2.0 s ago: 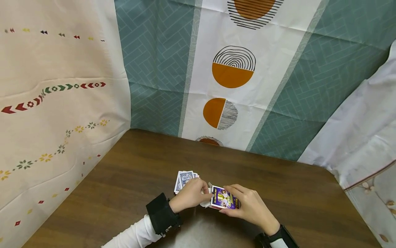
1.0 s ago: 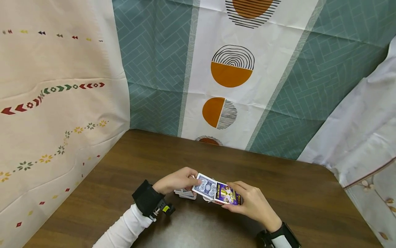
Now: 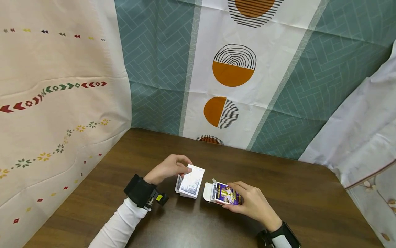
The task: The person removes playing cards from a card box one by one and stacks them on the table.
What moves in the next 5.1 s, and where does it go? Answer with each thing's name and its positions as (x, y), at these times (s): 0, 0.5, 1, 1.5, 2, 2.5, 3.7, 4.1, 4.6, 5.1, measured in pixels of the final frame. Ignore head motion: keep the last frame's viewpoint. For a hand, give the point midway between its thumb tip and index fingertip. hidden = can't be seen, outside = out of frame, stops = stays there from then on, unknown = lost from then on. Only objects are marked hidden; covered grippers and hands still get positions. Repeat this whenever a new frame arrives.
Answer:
blue-backed playing card: hidden hidden hidden hidden hidden hidden (209, 184) (204, 175) (192, 170) (185, 175)
left hand: (189, 169) (181, 168) (178, 171) (177, 172) (200, 183) (210, 198) (199, 185) (193, 173) (182, 164) (179, 165)

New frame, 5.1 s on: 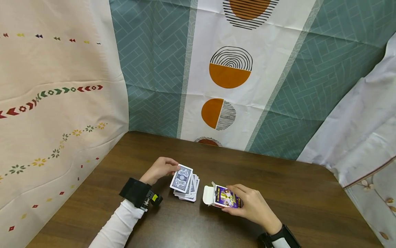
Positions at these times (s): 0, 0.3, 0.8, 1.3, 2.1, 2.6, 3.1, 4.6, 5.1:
blue-backed playing card: hidden hidden hidden hidden hidden (210, 194) (210, 194) (196, 177) (183, 180)
left hand: (177, 168) (176, 171) (178, 175) (177, 175) (208, 201) (209, 199) (209, 196) (188, 175) (177, 171)

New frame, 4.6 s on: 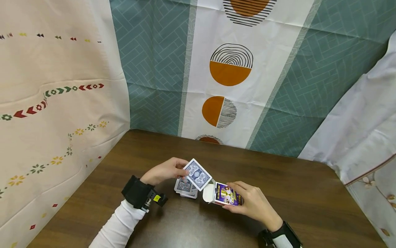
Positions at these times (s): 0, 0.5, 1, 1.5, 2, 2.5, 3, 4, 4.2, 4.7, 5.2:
purple card box: (227, 195) (226, 195) (225, 195) (226, 196) (225, 196) (226, 196) (226, 196) (225, 195) (226, 195) (226, 191) (225, 187)
blue-backed playing card: (197, 174) (184, 177) (182, 181) (187, 191) (190, 205) (190, 205) (193, 204) (185, 182) (183, 176) stops
left hand: (189, 172) (179, 169) (177, 172) (183, 169) (203, 191) (198, 189) (187, 204) unknown

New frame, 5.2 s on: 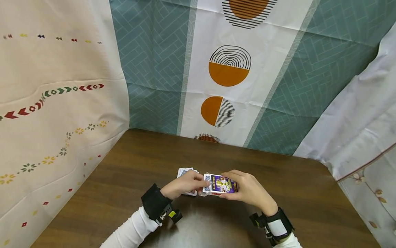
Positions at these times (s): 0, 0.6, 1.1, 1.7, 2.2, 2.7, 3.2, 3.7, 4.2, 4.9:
blue-backed playing card: (207, 183) (188, 161) (184, 175) (187, 180) (187, 180) (187, 180) hidden hidden hidden hidden
blue-backed playing card: hidden hidden hidden hidden hidden (202, 170) (185, 174) stops
left hand: (206, 187) (179, 163) (178, 166) (190, 169) (204, 184) (191, 172) (177, 167) (182, 168) (204, 185) (182, 168)

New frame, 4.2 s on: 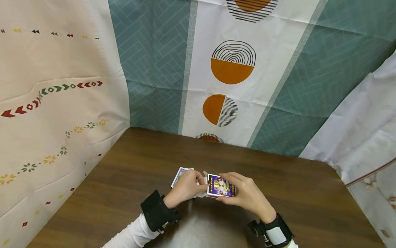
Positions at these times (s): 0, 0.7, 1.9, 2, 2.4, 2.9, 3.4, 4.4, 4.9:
blue-backed playing card: hidden (189, 172) (182, 179) (181, 179) (181, 179) (181, 179) hidden hidden hidden
blue-backed playing card: hidden hidden hidden hidden (203, 185) (193, 171) (184, 179) (184, 182) (184, 184)
blue-backed playing card: hidden hidden hidden hidden hidden (210, 182) (212, 181) (208, 184) (191, 169)
left hand: (203, 187) (182, 169) (199, 181) (203, 187) (200, 187) (186, 169) (179, 172) (204, 187) (180, 164)

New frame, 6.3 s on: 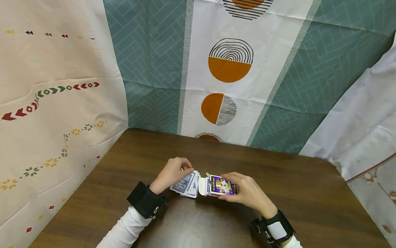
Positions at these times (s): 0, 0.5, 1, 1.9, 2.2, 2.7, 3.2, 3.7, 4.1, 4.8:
blue-backed playing card: (208, 185) (205, 184) (205, 184) (183, 164) (186, 176) (186, 178) (185, 178) (185, 178) (185, 178) hidden
blue-backed playing card: hidden hidden hidden hidden hidden hidden hidden (205, 180) (186, 170) (184, 185)
left hand: (190, 172) (202, 188) (203, 189) (176, 153) (178, 166) (181, 170) (204, 186) (198, 181) (178, 165) (183, 169)

